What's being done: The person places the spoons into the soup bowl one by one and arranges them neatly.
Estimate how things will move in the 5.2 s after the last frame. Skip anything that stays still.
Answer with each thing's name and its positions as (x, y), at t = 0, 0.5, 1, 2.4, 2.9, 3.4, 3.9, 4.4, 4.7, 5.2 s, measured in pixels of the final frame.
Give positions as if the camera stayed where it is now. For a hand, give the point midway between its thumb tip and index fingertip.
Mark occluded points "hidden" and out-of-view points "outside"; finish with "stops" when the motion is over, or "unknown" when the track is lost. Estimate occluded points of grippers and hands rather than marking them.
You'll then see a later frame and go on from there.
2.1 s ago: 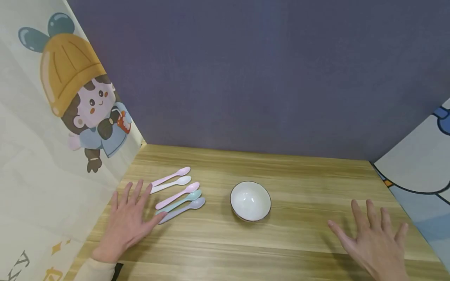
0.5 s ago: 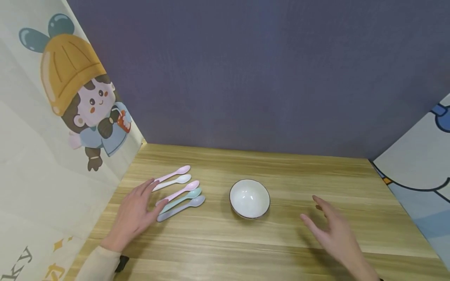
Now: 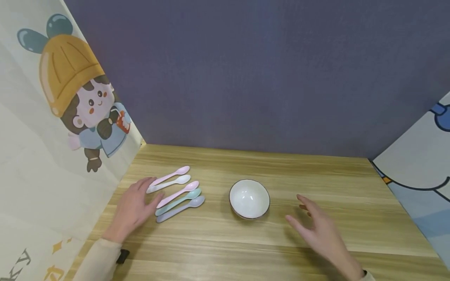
left hand: (159, 187) (154, 181) (154, 178) (165, 174) (166, 174) stops
right hand: (295, 209) (280, 208) (267, 206) (262, 205) stops

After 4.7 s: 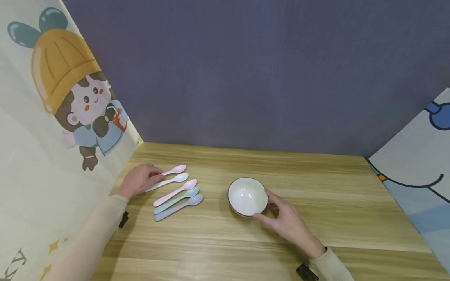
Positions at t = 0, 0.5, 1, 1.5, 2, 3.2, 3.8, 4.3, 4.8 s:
pink plastic spoon: (167, 173) (170, 172) (172, 173) (177, 174) (195, 170) (204, 180) (210, 182) (215, 179) (221, 179)
left hand: (164, 176) (166, 176) (169, 177) (174, 177) (190, 174) (199, 183) (205, 186) (210, 182) (216, 183)
right hand: (262, 203) (261, 204) (262, 203) (262, 203) (267, 190) (269, 201) (267, 200) (266, 192) (268, 192)

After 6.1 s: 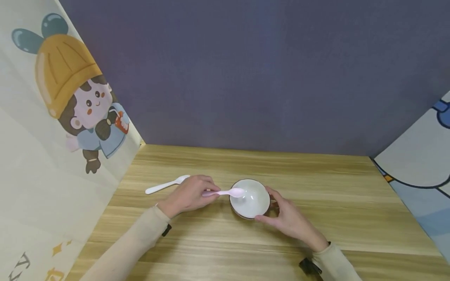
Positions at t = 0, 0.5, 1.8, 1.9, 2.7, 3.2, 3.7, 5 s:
pink plastic spoon: (224, 193) (229, 196) (236, 200) stops
left hand: (221, 196) (227, 199) (235, 202) (235, 202) (233, 198) (227, 196) (215, 195) (185, 189)

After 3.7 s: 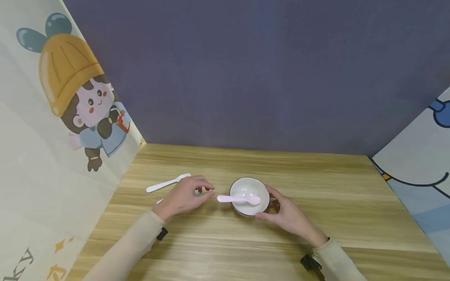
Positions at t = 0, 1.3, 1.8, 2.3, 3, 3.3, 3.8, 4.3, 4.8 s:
left hand: (216, 193) (186, 187) (176, 184) (171, 182) stops

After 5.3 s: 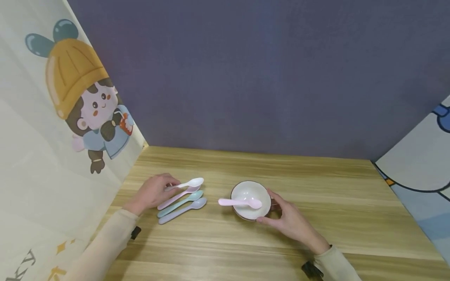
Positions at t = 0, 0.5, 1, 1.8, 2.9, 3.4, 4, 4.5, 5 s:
white plastic spoon: (183, 185) (185, 187) (189, 186) (201, 186) (214, 190) (221, 190) (230, 191) (233, 190) (238, 192)
left hand: (180, 188) (183, 190) (187, 189) (199, 189) (212, 192) (219, 194) (228, 193) (231, 192) (237, 195)

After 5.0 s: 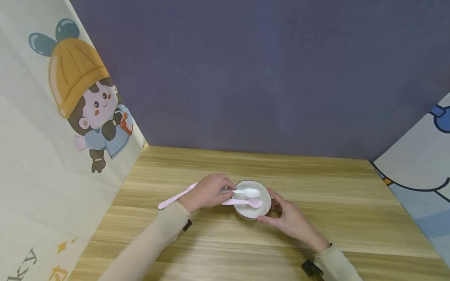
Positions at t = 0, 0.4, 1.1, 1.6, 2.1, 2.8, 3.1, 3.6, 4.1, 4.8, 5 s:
left hand: (238, 194) (240, 197) (241, 198) (243, 196) (239, 193) (230, 190) (224, 190) (214, 190) (201, 194) (186, 199) (183, 197)

